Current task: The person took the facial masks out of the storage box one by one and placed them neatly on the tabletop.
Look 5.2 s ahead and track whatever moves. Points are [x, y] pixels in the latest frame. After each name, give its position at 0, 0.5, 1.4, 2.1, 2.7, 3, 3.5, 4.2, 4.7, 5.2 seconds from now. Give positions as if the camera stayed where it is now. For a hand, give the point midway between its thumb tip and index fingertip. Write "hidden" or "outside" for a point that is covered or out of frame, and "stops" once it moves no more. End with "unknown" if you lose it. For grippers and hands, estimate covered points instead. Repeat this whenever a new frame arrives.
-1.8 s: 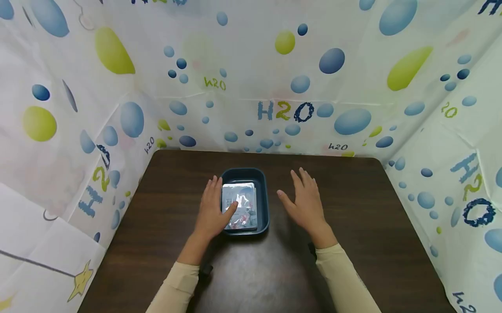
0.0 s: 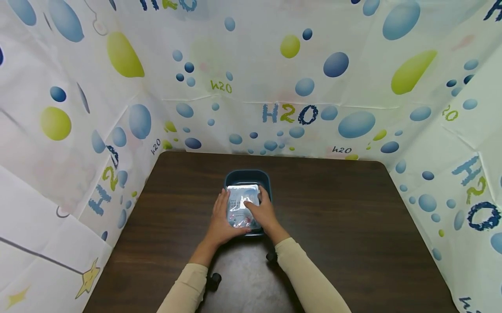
light blue floral facial mask packet: [244, 207] [244, 206] [245, 205] [249, 195] [268, 178] [279, 173] [288, 179] [291, 192] stops
right hand: [247, 193] [247, 193] [243, 196] [252, 186] [271, 168] [282, 164] [291, 171] [292, 184] [293, 189] [293, 189]

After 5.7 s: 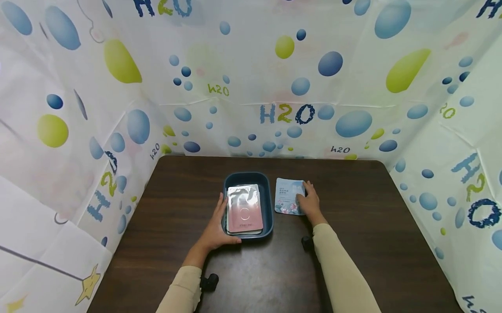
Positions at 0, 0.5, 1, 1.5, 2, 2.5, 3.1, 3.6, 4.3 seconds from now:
right hand: [295, 188] [294, 178] [282, 165] [264, 168] [251, 182] [245, 190] [242, 194] stops

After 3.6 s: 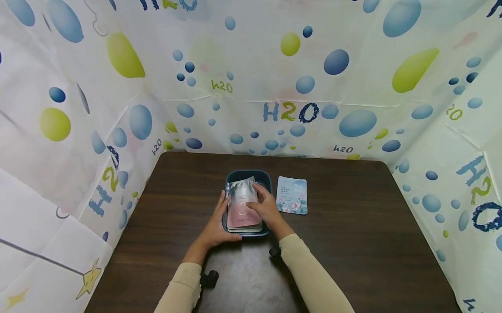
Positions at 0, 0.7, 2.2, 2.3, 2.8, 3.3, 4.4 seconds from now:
pink and silver facial mask packet: [243, 203] [243, 203] [261, 175] [263, 173] [279, 165] [293, 162] [317, 178]
right hand: [243, 193] [243, 193] [262, 168] [264, 167] [282, 159] [298, 158] [324, 173]

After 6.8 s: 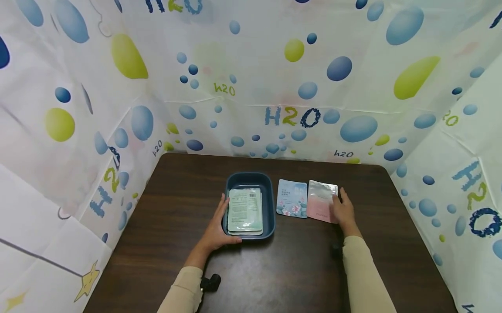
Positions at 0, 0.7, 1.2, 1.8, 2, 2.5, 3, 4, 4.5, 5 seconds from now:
right hand: [333, 190] [330, 165] [311, 161] [289, 162] [278, 165] [260, 177] [248, 191] [246, 194] [239, 199] [241, 195]

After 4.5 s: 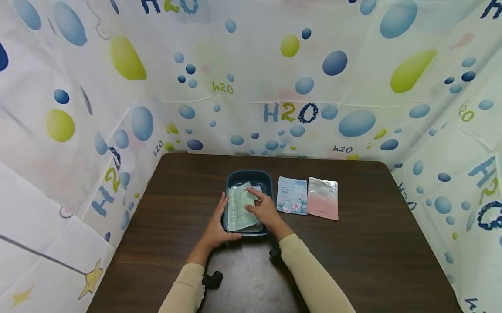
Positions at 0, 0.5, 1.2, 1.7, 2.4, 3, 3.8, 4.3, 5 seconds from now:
pale green facial mask packet: [242, 207] [244, 201] [251, 187] [260, 177] [285, 162] [312, 156] [340, 164] [350, 182] [355, 201]
right hand: [239, 197] [241, 193] [251, 179] [262, 168] [289, 156] [317, 150] [346, 159] [354, 179] [360, 198]

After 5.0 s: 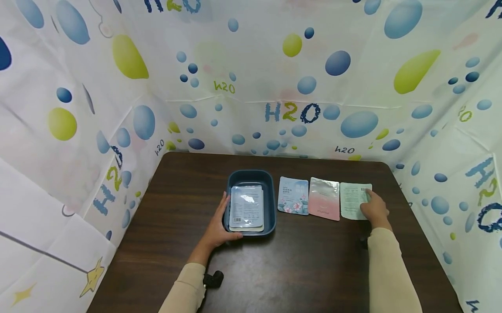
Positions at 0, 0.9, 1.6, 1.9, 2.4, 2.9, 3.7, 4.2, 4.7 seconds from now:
right hand: [361, 199] [359, 202] [365, 196] [360, 186] [347, 170] [330, 162] [291, 161] [265, 169] [251, 184]

